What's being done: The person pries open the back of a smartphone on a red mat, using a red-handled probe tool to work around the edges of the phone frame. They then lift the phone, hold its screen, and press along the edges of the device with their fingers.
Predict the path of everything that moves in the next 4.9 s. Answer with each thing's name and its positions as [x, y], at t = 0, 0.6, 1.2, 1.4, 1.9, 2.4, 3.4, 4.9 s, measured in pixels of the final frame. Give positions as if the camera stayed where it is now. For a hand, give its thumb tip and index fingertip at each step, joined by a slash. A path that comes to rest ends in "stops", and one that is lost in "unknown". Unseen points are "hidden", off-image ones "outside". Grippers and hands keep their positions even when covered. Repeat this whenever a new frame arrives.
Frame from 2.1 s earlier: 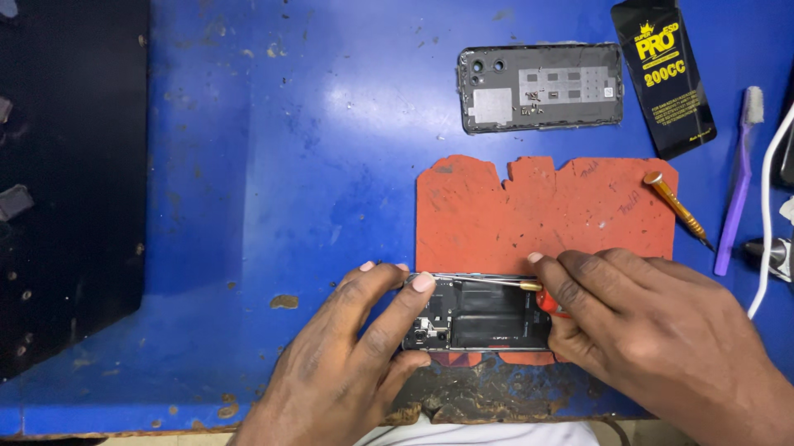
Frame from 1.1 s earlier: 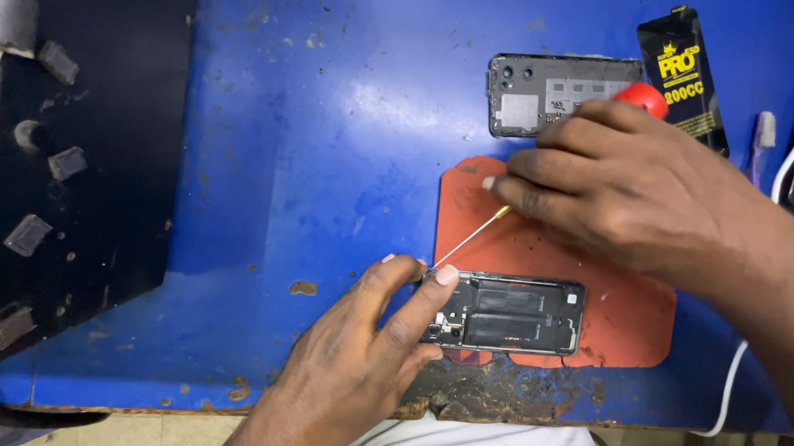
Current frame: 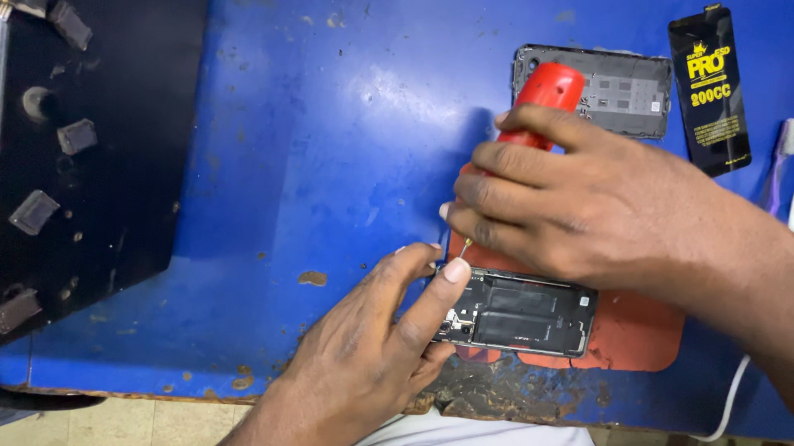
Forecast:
red-handled probe tool: [527, 130] [616, 217] [558, 367] [575, 367] [542, 369] [637, 376] [642, 390] [614, 420]
left hand: [448, 351]/[455, 264] [441, 342]/[470, 259] [412, 336]/[466, 252] [412, 332]/[466, 251] [414, 333]/[463, 249] [419, 337]/[458, 251] [433, 355]/[454, 287] [445, 350]/[452, 284]
right hand: [508, 242]/[452, 207] [572, 307]/[514, 250] [567, 399]/[556, 321] [584, 402]/[575, 323] [550, 392]/[539, 320] [619, 400]/[633, 324] [630, 389]/[644, 349] [612, 418]/[628, 378]

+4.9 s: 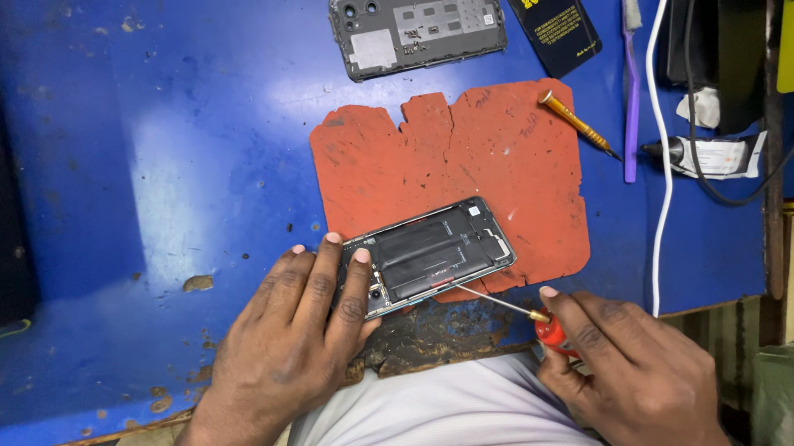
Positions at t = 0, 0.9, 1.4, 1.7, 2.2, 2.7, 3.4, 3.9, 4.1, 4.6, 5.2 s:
opened black smartphone: [419, 258] [419, 259] [418, 258] [418, 257] [420, 258] [409, 259] [410, 260] [410, 260] [411, 259] [408, 260] [402, 262]
red-handled probe tool: [556, 334] [563, 337] [554, 335] [546, 337] [559, 336] [586, 311] [556, 299] [548, 297] [573, 295] [535, 301] [583, 270]
left hand: [375, 318]/[358, 252] [375, 318]/[358, 252] [373, 319]/[358, 251] [375, 320]/[357, 251] [374, 321]/[357, 251] [360, 322]/[357, 255] [359, 323]/[359, 255] [358, 323]/[360, 254] [358, 324]/[358, 256] [360, 320]/[354, 244] [448, 341]/[467, 277]
right hand: [557, 334]/[556, 291] [563, 339]/[563, 291] [554, 340]/[555, 291] [544, 343]/[544, 292] [557, 339]/[559, 293] [583, 315]/[579, 275] [562, 310]/[548, 268] [558, 313]/[540, 262] [576, 304]/[561, 261] [544, 299]/[524, 259] [569, 286]/[572, 230]

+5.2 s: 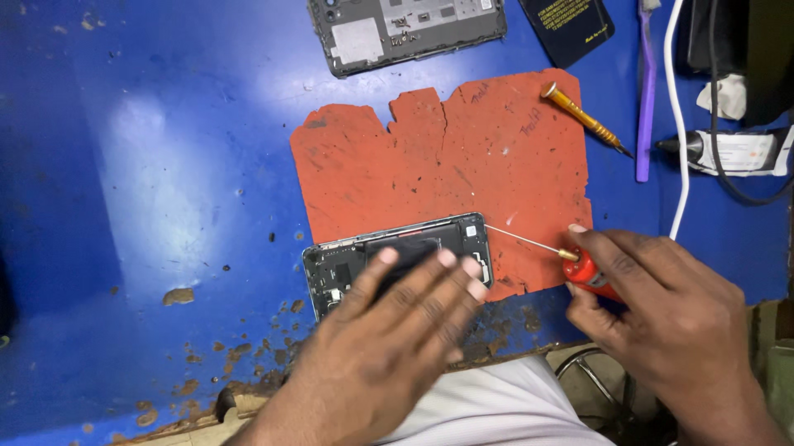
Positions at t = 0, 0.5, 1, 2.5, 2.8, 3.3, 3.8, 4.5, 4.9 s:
opened black smartphone: [397, 266] [401, 268] [404, 270] [406, 268] [399, 272] [399, 266] [399, 264] [404, 265] [418, 270]
red-handled probe tool: [591, 274] [608, 248] [599, 240] [471, 249] [471, 252] [592, 274] [587, 264] [597, 278] [542, 293]
left hand: [445, 349]/[466, 282] [403, 334]/[414, 294] [403, 336]/[415, 307] [404, 319]/[416, 289] [401, 326]/[411, 295] [396, 331]/[407, 297] [400, 319]/[407, 295] [401, 318]/[381, 248] [429, 320]/[391, 259]
right hand: [575, 289]/[579, 231] [629, 247]/[597, 204] [616, 244]/[587, 197] [479, 286]/[462, 212] [490, 276]/[468, 212] [595, 287]/[587, 233] [578, 284]/[584, 225] [580, 299]/[592, 236] [523, 308]/[546, 249]

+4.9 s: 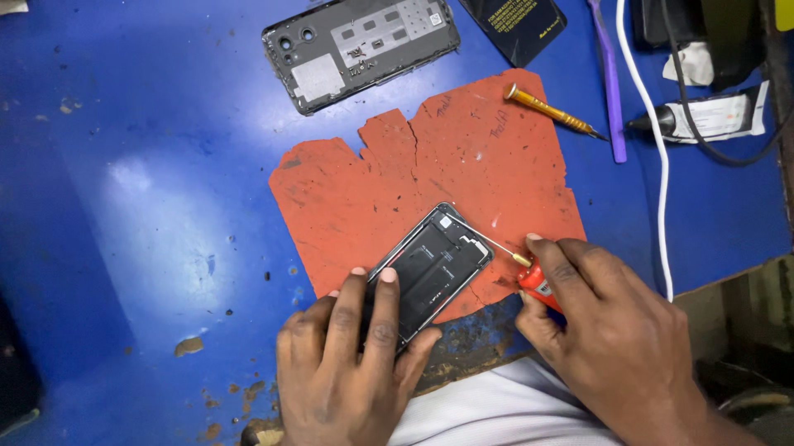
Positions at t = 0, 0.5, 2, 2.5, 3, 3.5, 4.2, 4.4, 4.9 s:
red-handled probe tool: [540, 286] [536, 289] [571, 334] [552, 308] [552, 258] [529, 268] [538, 266] [536, 272] [612, 202]
left hand: [432, 329]/[384, 277] [436, 330]/[391, 276] [423, 321]/[376, 272] [404, 363]/[362, 289] [399, 362]/[350, 291] [403, 357]/[348, 290] [400, 359]/[344, 290] [402, 360]/[347, 292] [392, 354]/[360, 293]
right hand: [524, 303]/[536, 242] [519, 307]/[536, 247] [552, 343]/[564, 287] [536, 325]/[542, 259] [542, 273]/[539, 213] [528, 284]/[522, 221] [533, 286]/[526, 225] [531, 293]/[526, 229] [585, 216]/[602, 147]

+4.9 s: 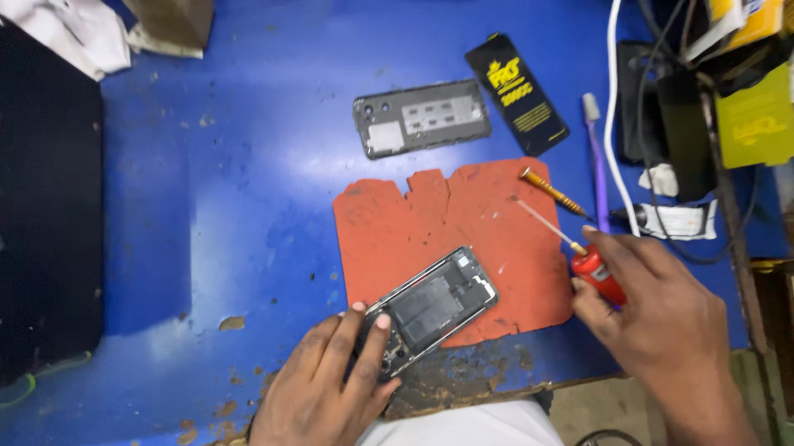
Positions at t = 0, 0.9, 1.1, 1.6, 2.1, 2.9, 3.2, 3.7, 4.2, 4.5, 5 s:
opened black smartphone: [424, 310] [415, 278] [445, 271] [449, 305] [448, 313] [442, 312] [454, 249] [336, 261] [151, 258] [65, 256] [44, 255]
left hand: [392, 386]/[377, 320] [353, 274]/[331, 221] [366, 295]/[348, 280] [373, 311]/[370, 299] [374, 326]/[372, 312] [359, 338]/[358, 310] [226, 364]/[202, 365] outside outside outside outside
right hand: [576, 287]/[592, 232] [439, 286]/[415, 251] [463, 262]/[415, 234] [467, 284]/[403, 265] [457, 296]/[395, 268] [467, 295]/[415, 260] [468, 253]/[443, 207] [351, 276]/[328, 206] [143, 271]/[114, 186] [49, 271]/[39, 188] [10, 263]/[16, 199]

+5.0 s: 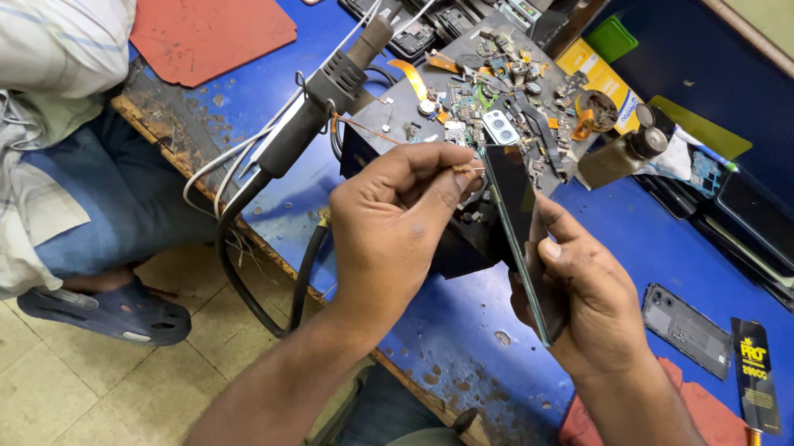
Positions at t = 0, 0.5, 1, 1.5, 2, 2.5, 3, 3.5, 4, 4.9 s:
opened black smartphone: [525, 242] [522, 239] [521, 239] [511, 237] [590, 289] outside outside outside outside [667, 388]
SIM ejector pin on an orange string: [466, 168] [469, 177] [468, 179] [458, 191] hidden hidden hidden hidden hidden hidden
small SIM card tray: hidden hidden hidden hidden hidden hidden [681, 413] [689, 390] [701, 380] [723, 361]
left hand: [465, 176]/[468, 154] [469, 182]/[472, 161] [463, 185]/[469, 165] [455, 191]/[457, 177] [482, 233]/[491, 196] [583, 389]/[595, 383] [661, 400]/[668, 400] [671, 381]/[673, 378] [696, 336]/[707, 341] [669, 394]/[669, 390]
right hand: [552, 245]/[518, 203] [548, 241]/[516, 195] [547, 245]/[520, 195] [518, 261]/[544, 183] [592, 322]/[638, 249] outside outside outside outside outside

